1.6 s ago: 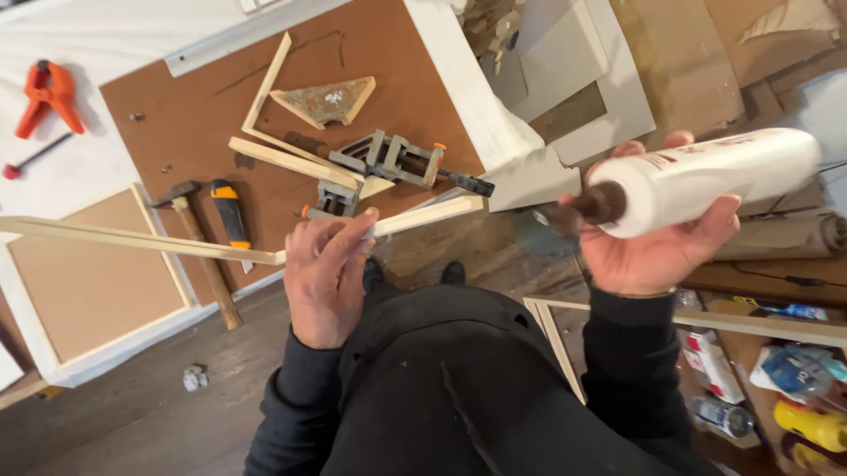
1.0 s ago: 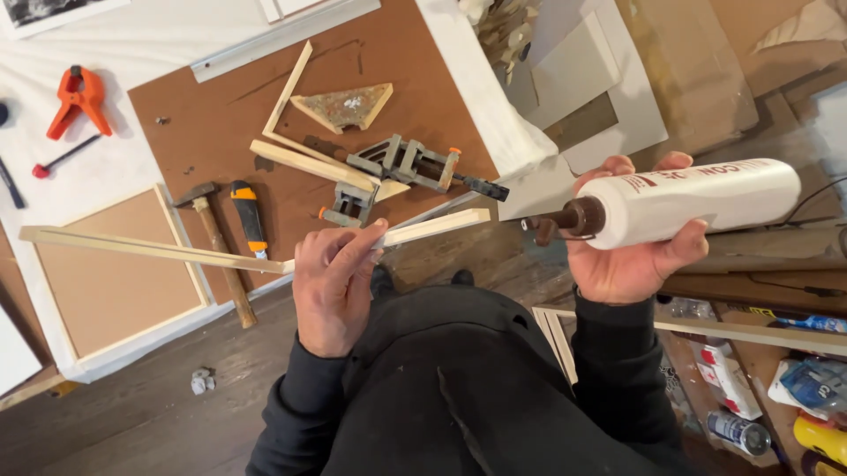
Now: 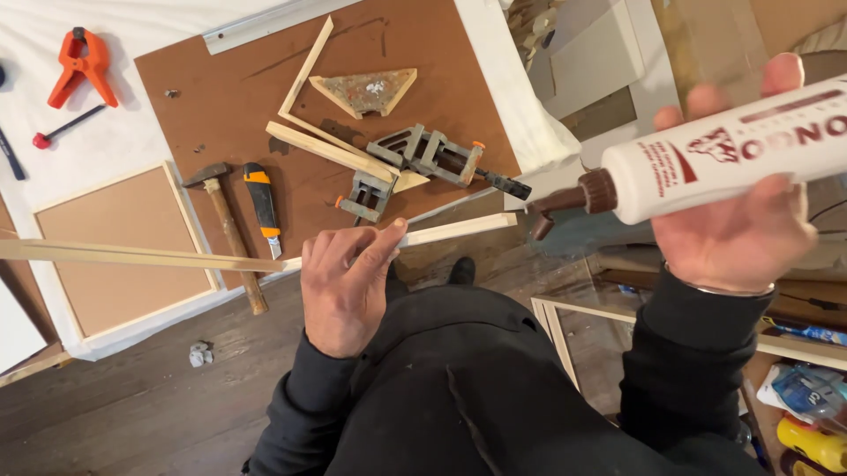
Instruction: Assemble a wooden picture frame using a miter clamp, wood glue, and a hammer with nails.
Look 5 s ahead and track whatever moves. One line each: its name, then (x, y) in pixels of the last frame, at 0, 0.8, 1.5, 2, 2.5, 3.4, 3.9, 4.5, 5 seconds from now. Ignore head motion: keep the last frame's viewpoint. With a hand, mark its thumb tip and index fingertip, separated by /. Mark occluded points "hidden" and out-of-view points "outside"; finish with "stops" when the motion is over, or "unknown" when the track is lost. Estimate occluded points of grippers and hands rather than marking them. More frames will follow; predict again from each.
white glue bottle: (725, 156) (749, 115) (760, 131) (734, 138) (710, 145) (705, 134) (704, 133) (695, 133) (703, 133)
L-shaped wooden frame half: (285, 266) (283, 267) (284, 268) (289, 264) (285, 258) (297, 252) stops
right hand: (777, 183)/(774, 89) (837, 175)/(805, 103) (824, 172)/(761, 122) (778, 161)/(744, 110) (772, 157)/(745, 104) (720, 149)/(743, 73) (714, 147)/(732, 76) (709, 153)/(732, 57) (715, 153)/(697, 98)

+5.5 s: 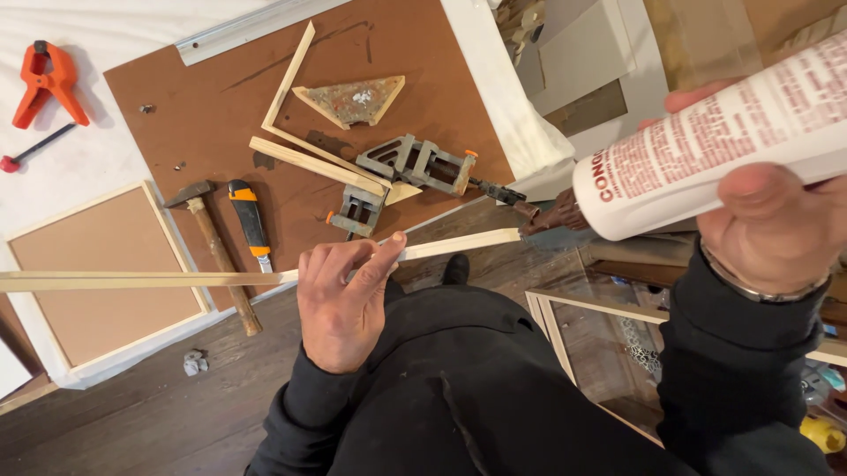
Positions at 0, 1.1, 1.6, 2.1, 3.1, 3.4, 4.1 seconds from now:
white glue bottle: (715, 149) (701, 153) (701, 151) (697, 146) (738, 140) (731, 157) (681, 196)
L-shaped wooden frame half: (281, 278) (280, 279) (279, 280) (280, 280) (274, 274) (296, 286) (302, 292)
left hand: (392, 266)/(401, 235) (389, 265)/(398, 235) (387, 265)/(398, 235) (388, 266)/(399, 235) (366, 264)/(371, 236) (233, 293)/(251, 294) (177, 283)/(234, 310)
right hand: (728, 173)/(719, 119) (724, 173)/(710, 116) (721, 175)/(702, 122) (720, 170)/(696, 114) (808, 150)/(776, 100) (811, 165)/(780, 112) (679, 235)/(711, 146)

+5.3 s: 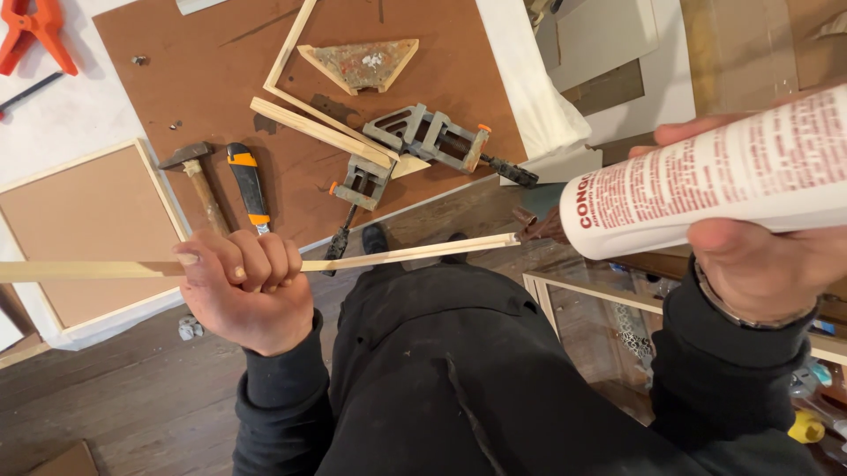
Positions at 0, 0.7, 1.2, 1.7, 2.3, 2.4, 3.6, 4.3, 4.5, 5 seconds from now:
white glue bottle: (708, 181) (706, 180) (696, 179) (698, 177) (709, 170) (707, 167) (148, 114) (61, 123) stops
L-shaped wooden frame half: (306, 266) (301, 267) (303, 266) (304, 264) (306, 264) (309, 263) (182, 438) (76, 366) (73, 213) (365, 27)
left hand: (174, 254)/(231, 283) (172, 257)/(229, 283) (175, 257)/(235, 286) (175, 257)/(236, 285) (174, 253)/(236, 284) (174, 254)/(236, 284) outside outside/(55, 464) (4, 278)/(47, 279) outside
right hand: (698, 219)/(725, 127) (702, 218)/(734, 137) (690, 221)/(728, 127) (692, 221)/(746, 112) (717, 211)/(743, 117) (718, 202)/(727, 122) (161, 86)/(142, 109) (151, 195)/(150, 217) (247, 216)/(238, 226) (412, 76)/(400, 46)

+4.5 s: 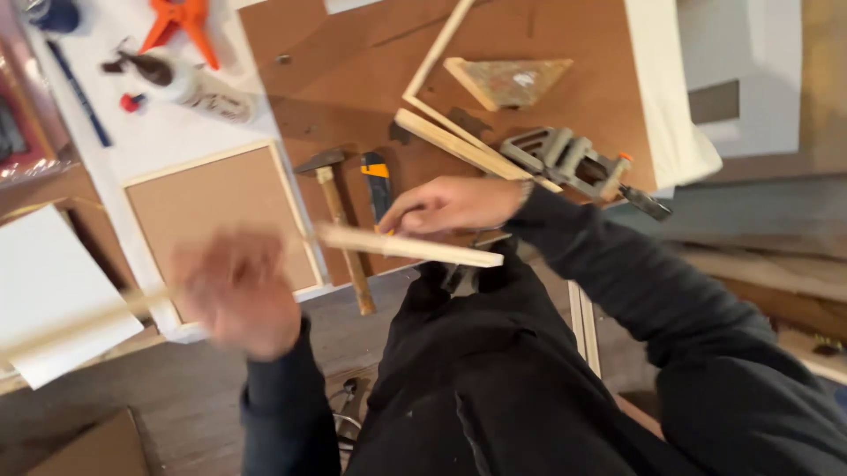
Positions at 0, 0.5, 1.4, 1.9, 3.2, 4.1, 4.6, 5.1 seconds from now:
L-shaped wooden frame half: (320, 234) (705, 62) (620, 45) (602, 47) (632, 23) (632, 23) (623, 31) (617, 31)
L-shaped wooden frame half: (408, 95) (408, 95) (408, 95) (408, 95) (409, 91) (407, 88) (447, 68) (442, 70)
paint-stained trapezoid wooden block: (510, 82) (510, 82) (510, 82) (510, 82) (531, 122) (536, 114) (574, 99) (569, 102)
short straight wooden strip: (457, 147) (457, 147) (462, 142) (460, 140) (484, 163) (488, 154) (517, 137) (511, 138)
left hand: (191, 274)/(224, 275) outside (436, 128)/(392, 101) (442, 132)/(392, 100) (410, 130)/(430, 113) (417, 120)/(430, 112) (554, 138)/(547, 72) (543, 141)/(550, 86)
right hand: (405, 222)/(381, 227) (625, 94)/(611, 56) (594, 54)/(599, 53) (580, 54)/(586, 45) (557, 153)/(538, 97) (554, 125)/(555, 64) (584, 60)/(613, 29) (581, 61)/(592, 26)

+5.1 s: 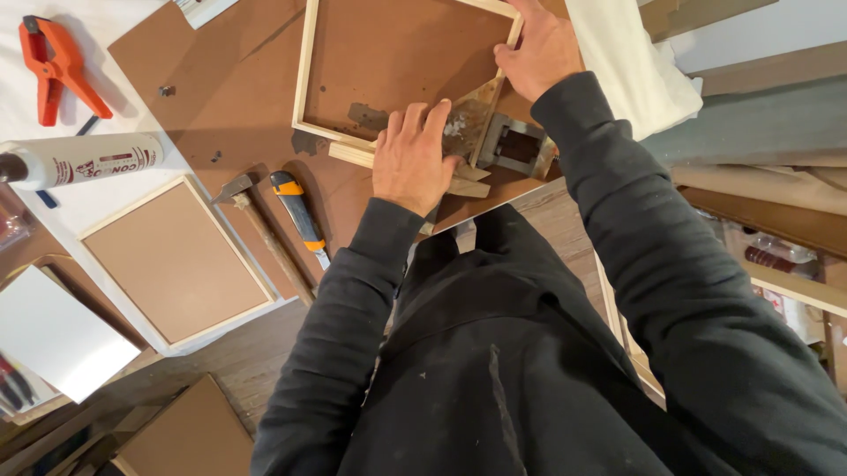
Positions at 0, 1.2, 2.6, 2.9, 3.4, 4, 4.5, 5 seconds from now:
L-shaped wooden frame half: (517, 16) (464, 42) stops
L-shaped wooden frame half: (296, 123) (303, 172) (324, 209) stops
short straight wooden strip: (409, 171) (427, 187) (468, 176) (464, 178) (453, 185) stops
gray metal miter clamp: (487, 151) (498, 144) (498, 127) (498, 127) (499, 129) (497, 116) stops
thin pointed wooden shim: (474, 173) (474, 173) (493, 153) (491, 152) (500, 148) stops
left hand: (455, 162)/(445, 102) (469, 166)/(436, 111) (475, 158)/(483, 126) (469, 171)/(471, 149) (475, 183)/(475, 151) stops
right hand: (500, 46)/outside (548, 165)/(541, 99) (491, 186)/(486, 174) (492, 188)/(490, 177) (480, 281)/(505, 257) (508, 263)/(477, 272) (503, 254)/(473, 270) (496, 258)/(472, 264)

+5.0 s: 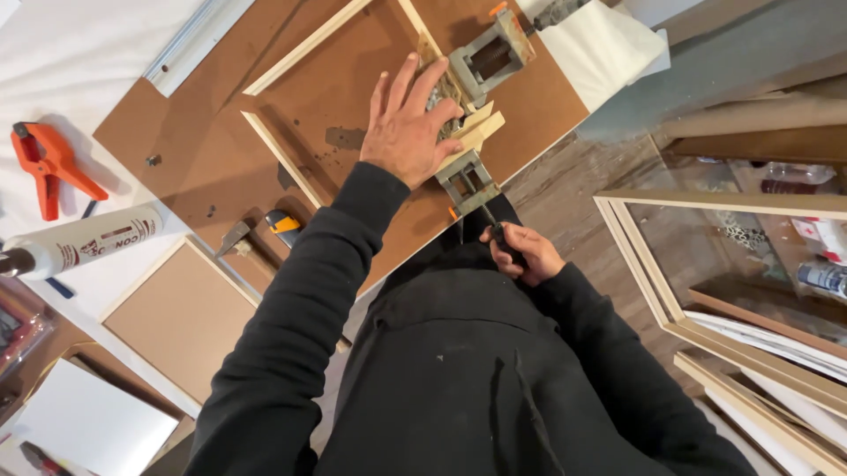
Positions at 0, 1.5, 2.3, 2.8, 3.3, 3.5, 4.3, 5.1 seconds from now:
L-shaped wooden frame half: (405, 5) (426, 42) (357, 13) (381, 9) (370, 11) (357, 10) outside outside
gray metal miter clamp: (472, 95) (463, 109) (475, 99) (485, 104) (482, 99) (481, 100) (481, 104) (484, 111)
left hand: (463, 153)/(454, 123) (413, 33)/(421, 39) (443, 23)/(442, 18) (450, 27)/(454, 26) (446, 30)/(448, 31) (449, 58)/(438, 48) (457, 101)/(437, 60) (457, 94)/(442, 61)
right hand: (509, 228)/(488, 241) (553, 37)/(553, 13) (564, 32)/(563, 6) (566, 7)/(558, 2) (557, 3)/outside outside (562, 1)/outside (533, 7)/(561, 6)

